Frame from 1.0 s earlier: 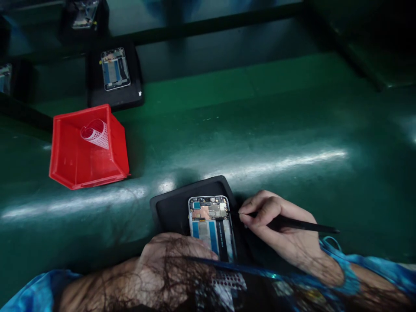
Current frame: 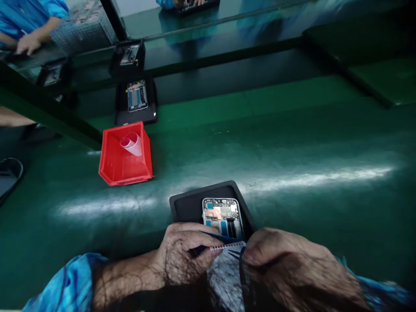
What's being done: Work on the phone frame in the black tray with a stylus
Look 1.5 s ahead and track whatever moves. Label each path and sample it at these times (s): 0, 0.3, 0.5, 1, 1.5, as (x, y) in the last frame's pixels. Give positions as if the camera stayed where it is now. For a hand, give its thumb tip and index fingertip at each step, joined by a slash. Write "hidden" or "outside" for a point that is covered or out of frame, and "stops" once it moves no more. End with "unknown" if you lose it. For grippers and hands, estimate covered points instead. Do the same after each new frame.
black tweezer-like stylus: (268, 263) (263, 261) (262, 264) (296, 212) (276, 198)
right hand: (258, 266)/(254, 275) (251, 266)/(243, 277) (255, 270)/(240, 270) (247, 209)/(268, 221) (240, 195)/(255, 205)

